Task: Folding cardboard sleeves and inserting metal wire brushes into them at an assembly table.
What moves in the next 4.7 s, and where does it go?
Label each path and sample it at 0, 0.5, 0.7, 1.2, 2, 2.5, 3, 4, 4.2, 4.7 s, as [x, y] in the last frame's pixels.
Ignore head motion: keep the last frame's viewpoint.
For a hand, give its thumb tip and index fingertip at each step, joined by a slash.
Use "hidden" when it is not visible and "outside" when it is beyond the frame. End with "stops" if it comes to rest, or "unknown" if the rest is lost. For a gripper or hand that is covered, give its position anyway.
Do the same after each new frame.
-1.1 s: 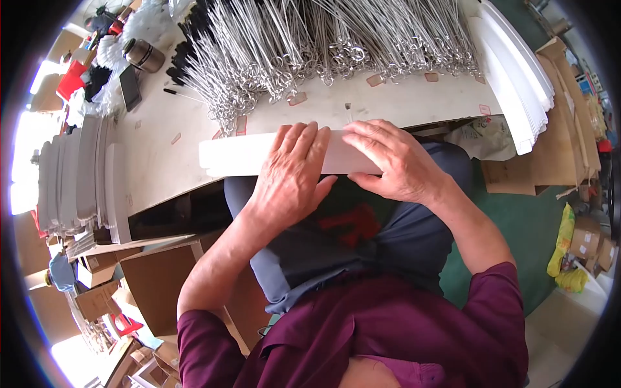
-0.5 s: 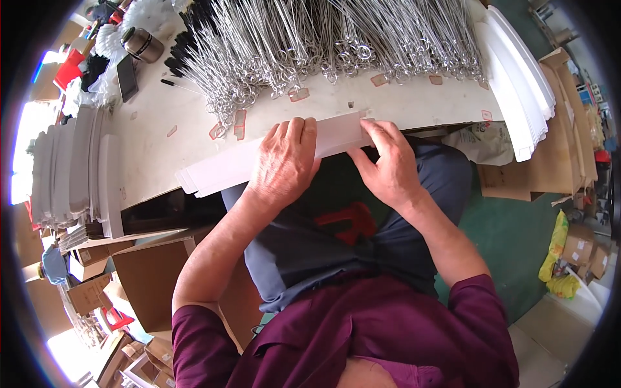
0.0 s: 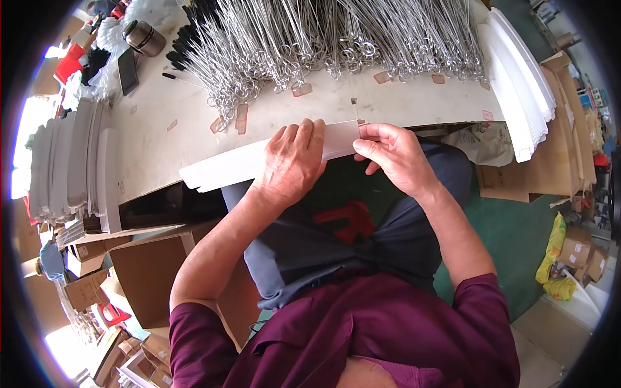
long white cardboard sleeve: [277, 155] [278, 160] [284, 157] [295, 142] [304, 123] [311, 127] [291, 168] [286, 232] [285, 235] [285, 241]
left hand: [318, 161]/[319, 121] [316, 163]/[318, 126] [329, 162]/[331, 124] [301, 157]/[298, 116] [295, 142]/[284, 109] [303, 167]/[281, 117] [297, 191]/[282, 152] [327, 205]/[318, 158] [329, 205]/[313, 163] [330, 208]/[316, 180]
right hand: [357, 140]/[355, 134] [362, 147]/[364, 137] [347, 158]/[345, 119] [355, 149]/[351, 110] [353, 129]/[347, 98] [347, 145]/[349, 100] [365, 150]/[354, 132] [327, 192]/[328, 192] [325, 194]/[326, 193] [326, 197]/[324, 177]

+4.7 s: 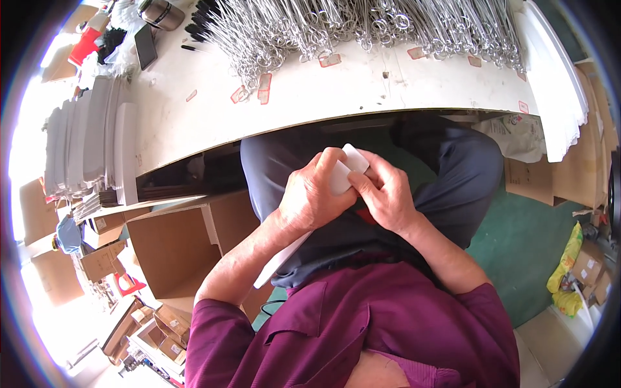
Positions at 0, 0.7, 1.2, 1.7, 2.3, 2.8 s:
long white cardboard sleeve: [305, 218] [294, 215] [292, 211] [295, 209] [288, 202] [192, 136]
left hand: [354, 187]/[342, 157] [347, 192]/[331, 162] [343, 191]/[332, 162] [343, 190]/[333, 159] [330, 193]/[312, 155] [190, 89]/[175, 106]
right hand: [351, 175]/[351, 154] [353, 159]/[353, 158] [355, 159]/[359, 164] [344, 176]/[350, 145] [352, 153]/[350, 136] [364, 96]/[363, 92]

